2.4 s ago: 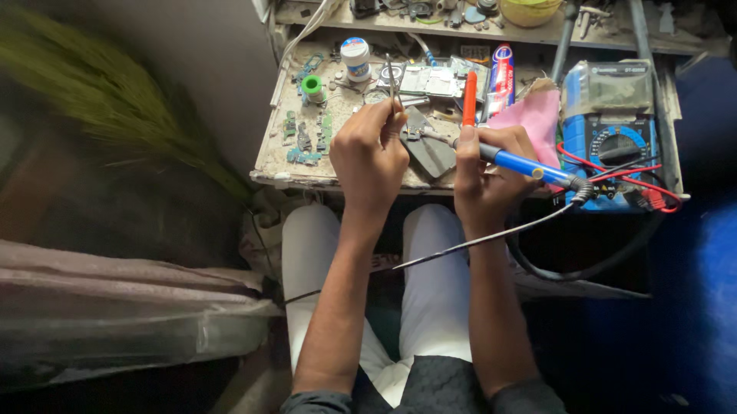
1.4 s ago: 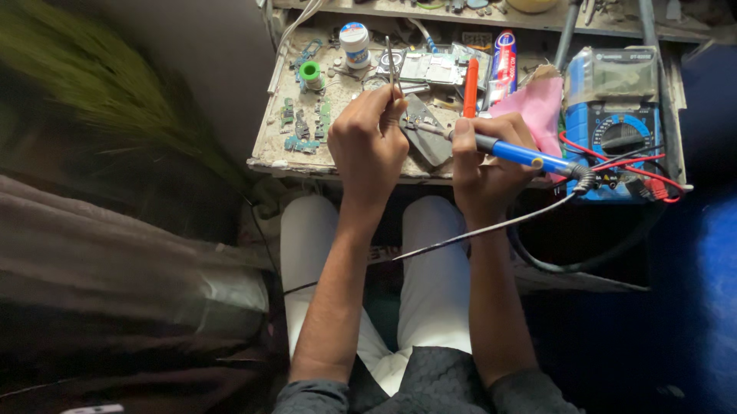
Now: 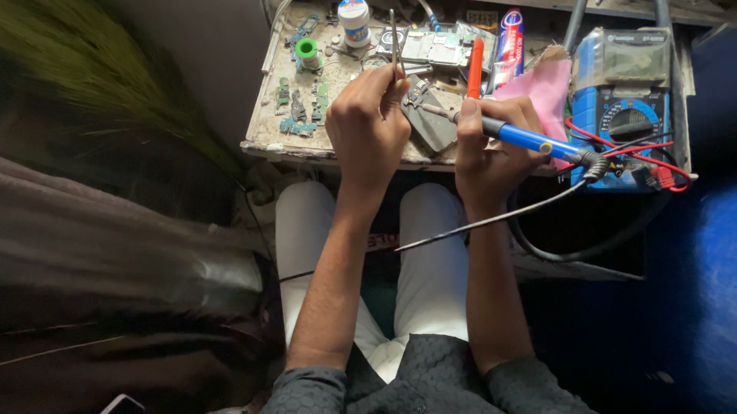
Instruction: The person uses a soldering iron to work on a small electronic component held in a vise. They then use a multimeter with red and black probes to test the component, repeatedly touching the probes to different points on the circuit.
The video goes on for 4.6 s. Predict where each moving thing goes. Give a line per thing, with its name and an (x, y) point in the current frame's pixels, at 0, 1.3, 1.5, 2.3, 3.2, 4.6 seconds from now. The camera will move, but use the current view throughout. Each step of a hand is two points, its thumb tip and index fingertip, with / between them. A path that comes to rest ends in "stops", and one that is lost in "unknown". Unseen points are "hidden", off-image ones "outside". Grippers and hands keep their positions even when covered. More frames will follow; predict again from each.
right hand: (469, 102)/(473, 109) (463, 93)/(466, 97) (465, 90)/(468, 94) (471, 95)/(471, 100) (463, 98)/(468, 104) (471, 91)/(476, 96)

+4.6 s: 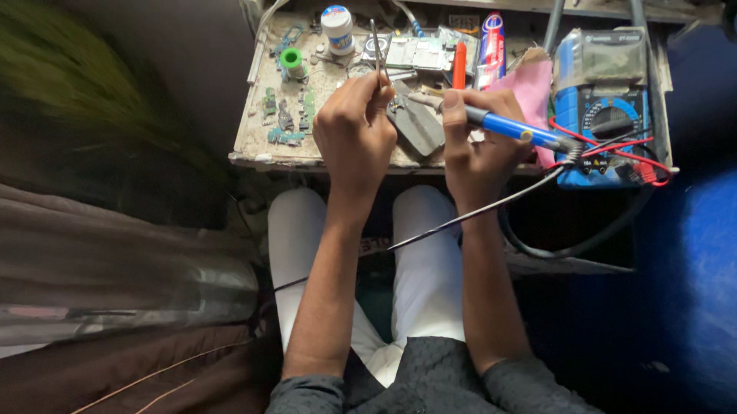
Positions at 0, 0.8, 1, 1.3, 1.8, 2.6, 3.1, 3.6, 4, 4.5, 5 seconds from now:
blue soldering iron: (491, 121) (489, 106) (482, 72) (466, 47) (469, 53) (481, 59) (495, 67) (499, 95) (509, 93) (497, 92) (505, 91)
metal tweezers: (378, 58) (376, 60) (377, 59) (377, 59) (375, 57) (373, 59) (370, 57) (370, 59) (371, 59) (367, 58) (277, 44)
left hand: (385, 87)/(381, 84) (386, 87)/(380, 83) (385, 87)/(379, 82) (384, 87)/(378, 83) (381, 87)/(378, 83) (381, 87)/(378, 84) (380, 85)/(375, 85) (380, 87)/(375, 86) (381, 86)/(376, 87) (382, 86)/(375, 84) (306, 62)/(311, 70)
right hand: (450, 95)/(455, 99) (450, 81)/(456, 94) (438, 60)/(447, 71) (423, 47)/(437, 59) (423, 48)/(433, 56) (440, 53)/(446, 67) (449, 58)/(456, 76) (458, 82)/(459, 96) (468, 77)/(470, 88) (454, 74)/(460, 90) (453, 68)/(461, 70)

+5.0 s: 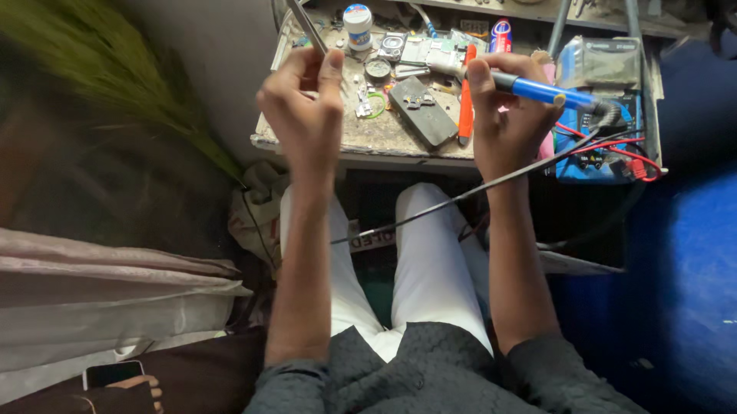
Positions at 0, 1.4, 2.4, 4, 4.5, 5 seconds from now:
blue soldering iron: (521, 86) (540, 110) hidden hidden hidden hidden
metal tweezers: (311, 32) (354, 106) stops
left hand: (335, 51)/(338, 60) (399, 156)/(399, 156) unknown
right hand: (473, 63)/(479, 67) (515, 114)/(516, 55) (288, 137)/outside (646, 152)/(684, 141) (610, 182)/(632, 179) (627, 154)/(644, 146)

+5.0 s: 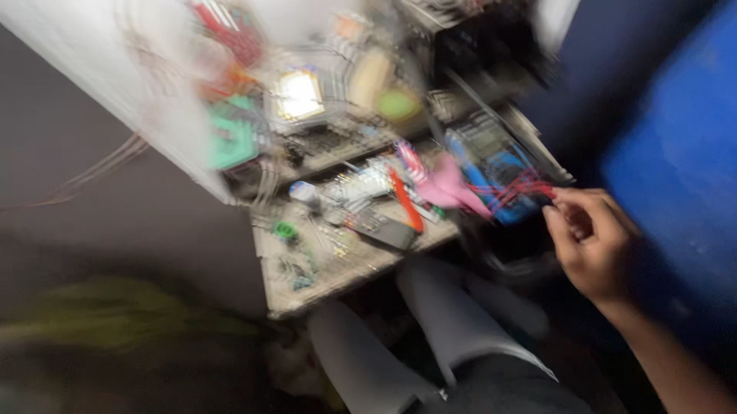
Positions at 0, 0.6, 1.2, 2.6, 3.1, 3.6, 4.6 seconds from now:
red multimeter probe: hidden hidden hidden (440, 343) (444, 329) (402, 303) (433, 273)
black multimeter probe: hidden hidden hidden (453, 337) (476, 315) (489, 330) (644, 241)
right hand: (555, 212)/(563, 204) (536, 255)/(543, 243) (490, 313)/(505, 299) (463, 338)/(452, 347) (483, 317)/(473, 316) (510, 314)/(487, 322) (635, 257)/(624, 247)

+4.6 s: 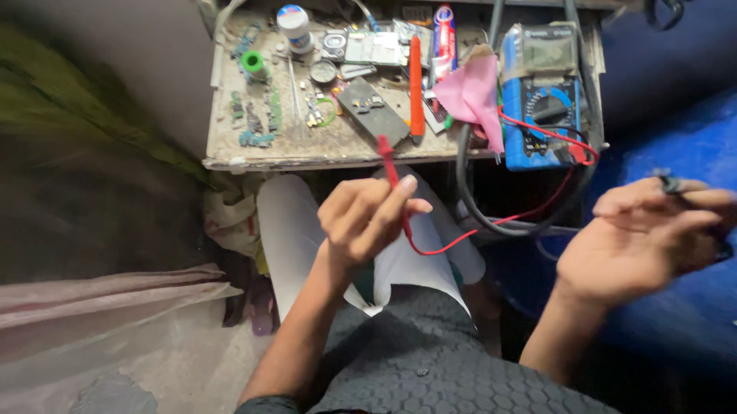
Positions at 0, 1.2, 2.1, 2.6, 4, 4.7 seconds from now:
red multimeter probe: (391, 173) (348, 113) (329, 117) (332, 115) stops
black multimeter probe: (682, 198) (423, 108) (411, 103) (412, 106) (421, 107) (425, 107)
left hand: (420, 188)/(408, 177) (354, 114)/(344, 98) (344, 105)/(342, 106) (346, 104)/(343, 107) (349, 101)/(348, 100) (350, 100)/(349, 99)
right hand: (660, 215)/(646, 197) (405, 102)/(410, 103) (396, 97)/(401, 99) (396, 100)/(402, 103) stops

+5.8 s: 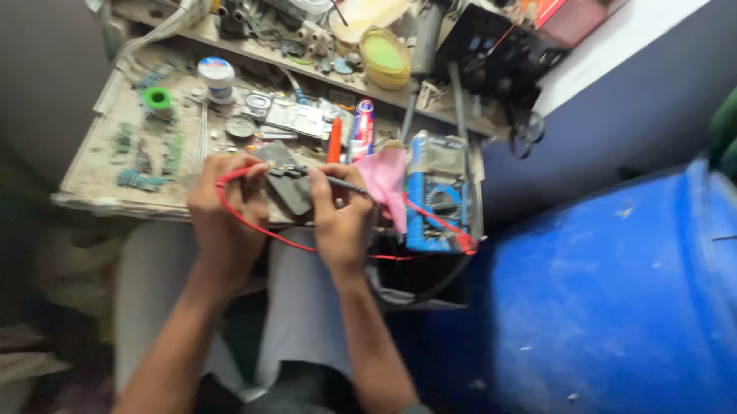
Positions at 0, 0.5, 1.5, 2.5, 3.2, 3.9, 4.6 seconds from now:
red multimeter probe: (238, 174) (242, 174) (217, 178) stops
left hand: (260, 164)/(256, 163) (260, 170)/(259, 165) (242, 173)/(240, 177) (244, 171)/(242, 175) stops

